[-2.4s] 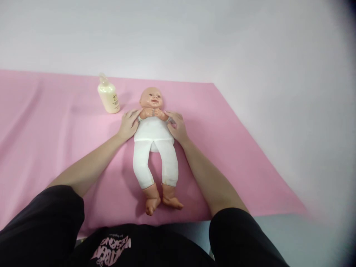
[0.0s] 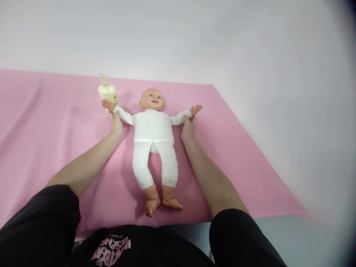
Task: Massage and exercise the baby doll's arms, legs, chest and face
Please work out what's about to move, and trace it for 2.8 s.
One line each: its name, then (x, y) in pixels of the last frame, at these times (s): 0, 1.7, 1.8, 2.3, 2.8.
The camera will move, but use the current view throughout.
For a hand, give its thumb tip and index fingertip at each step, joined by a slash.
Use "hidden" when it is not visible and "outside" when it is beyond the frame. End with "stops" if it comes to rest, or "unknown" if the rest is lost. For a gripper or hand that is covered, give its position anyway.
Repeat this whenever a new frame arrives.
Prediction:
left hand: (116, 110)/(112, 100) (112, 111)/(112, 109) (112, 110)/(113, 108) (142, 120)/(140, 111) (122, 109)/(118, 107)
right hand: (184, 115)/(191, 103) (184, 117)/(194, 105) (182, 117)/(193, 105) (168, 122)/(166, 111) (175, 117)/(180, 108)

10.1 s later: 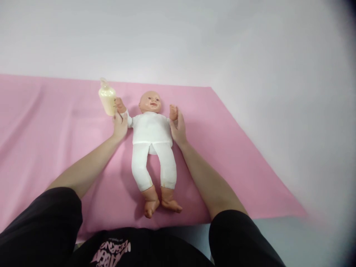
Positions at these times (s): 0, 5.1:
right hand: (170, 120)/(175, 106) (161, 125)/(157, 115)

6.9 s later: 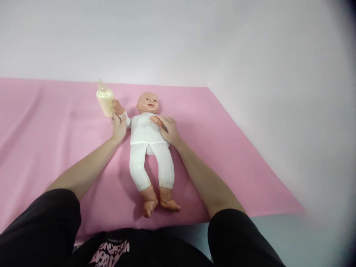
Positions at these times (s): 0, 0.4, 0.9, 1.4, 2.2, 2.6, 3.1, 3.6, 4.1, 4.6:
left hand: (125, 114)/(120, 109) (140, 124)/(139, 115) (114, 112)/(111, 110) unknown
right hand: (160, 126)/(155, 116) (160, 127)/(155, 116) (181, 116)/(188, 105) (174, 118)/(185, 106) (163, 125)/(161, 111) (171, 118)/(175, 111) (167, 120)/(174, 110) (155, 137)/(156, 133) (168, 119)/(173, 106) (167, 119)/(166, 109)

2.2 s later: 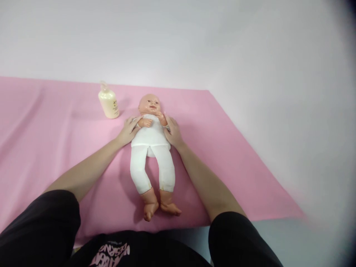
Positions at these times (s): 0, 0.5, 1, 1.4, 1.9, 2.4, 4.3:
left hand: (141, 126)/(142, 116) (132, 118)/(125, 107) (133, 118)/(128, 111) (145, 137)/(146, 132) (135, 120)/(129, 106) (132, 122)/(133, 113) (133, 123)/(128, 107)
right hand: (163, 127)/(162, 113) (172, 120)/(176, 113) (168, 121)/(175, 111) (156, 138)/(157, 135) (169, 121)/(174, 108) (168, 121)/(167, 111) (167, 122)/(173, 109)

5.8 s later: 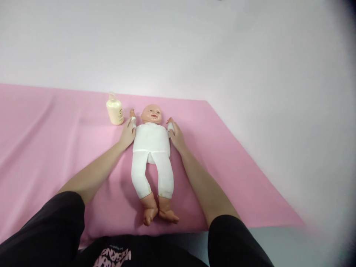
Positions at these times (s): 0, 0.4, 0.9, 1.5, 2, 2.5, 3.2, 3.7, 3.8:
left hand: (136, 127)/(135, 118) (140, 128)/(125, 112) (146, 138)/(144, 130) (137, 127)/(133, 117) (137, 128)/(130, 115) (146, 144)/(145, 137) (136, 129)/(134, 119) unknown
right hand: (169, 128)/(170, 119) (168, 130)/(178, 117) (160, 141)/(156, 133) (170, 130)/(170, 119) (169, 129)/(175, 118) (160, 142)/(158, 133) (169, 130)/(169, 124) (169, 130)/(176, 120) (168, 131)/(182, 118)

